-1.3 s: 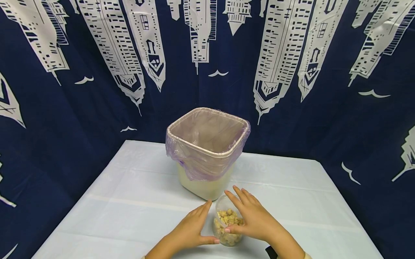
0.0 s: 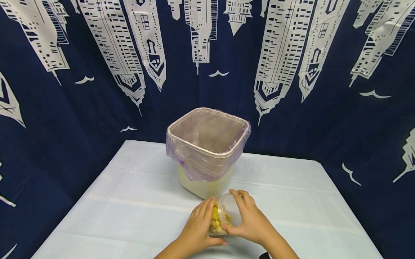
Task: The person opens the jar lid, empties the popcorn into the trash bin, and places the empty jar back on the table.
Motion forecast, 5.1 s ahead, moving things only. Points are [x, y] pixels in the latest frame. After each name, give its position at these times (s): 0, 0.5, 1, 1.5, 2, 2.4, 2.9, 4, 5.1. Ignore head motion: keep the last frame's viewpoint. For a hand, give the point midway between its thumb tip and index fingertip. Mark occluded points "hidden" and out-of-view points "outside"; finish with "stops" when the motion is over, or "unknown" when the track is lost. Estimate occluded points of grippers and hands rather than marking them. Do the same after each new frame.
clear round jar lid: [231, 211] [231, 212] [230, 215] [229, 215] [229, 216] stops
yellow popcorn: [217, 220] [214, 217] [212, 218] [211, 219] [211, 221] [210, 222] [210, 223] [209, 223] hidden
right hand: [230, 207] [229, 207] [227, 216] [230, 212] [232, 207] [227, 214] [231, 222] [228, 220] [230, 212]

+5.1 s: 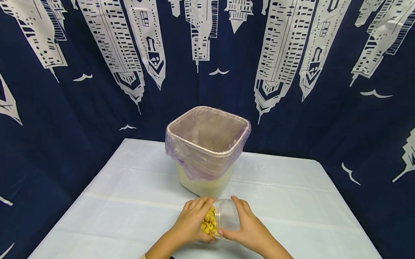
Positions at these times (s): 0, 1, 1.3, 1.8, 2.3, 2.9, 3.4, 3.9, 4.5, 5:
clear plastic jar: hidden [215, 220] [215, 220] [215, 220] [215, 220] [215, 220] [215, 220] [215, 219] [213, 218] [200, 200]
clear round jar lid: [230, 218] [240, 217] [253, 211] [258, 219] [257, 223] stops
yellow popcorn: hidden [210, 223] [209, 223] [209, 223] [209, 223] [209, 223] [209, 223] [208, 222] [207, 222] [196, 203]
right hand: [230, 212] [239, 215] [250, 208] [256, 218] [256, 223] [256, 183] [255, 153] [252, 132] [246, 131] [246, 131]

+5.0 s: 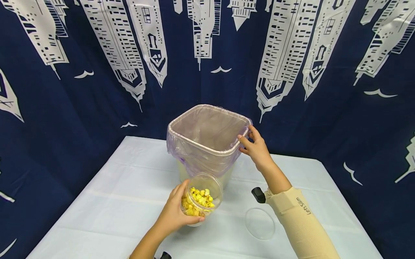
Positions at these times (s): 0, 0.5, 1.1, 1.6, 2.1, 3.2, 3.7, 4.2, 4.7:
clear plastic jar: [201, 199] [176, 176] [165, 140] [170, 120] [171, 118] [185, 111] [189, 107] [193, 111] [191, 108]
yellow popcorn: [198, 202] [175, 183] [163, 147] [167, 129] [170, 125] [188, 122] [197, 135] hidden hidden
left hand: [201, 198] [178, 173] [169, 142] [174, 123] [178, 120] [193, 106] [202, 110] [208, 116] [198, 106]

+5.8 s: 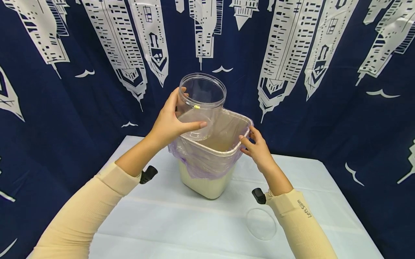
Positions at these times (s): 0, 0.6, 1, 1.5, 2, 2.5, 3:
clear plastic jar: [200, 106] [218, 140] [225, 165] [225, 186] [219, 198] [216, 204] [215, 211]
left hand: [200, 105] [217, 141] [224, 165] [224, 185] [219, 196] [217, 202] [215, 208]

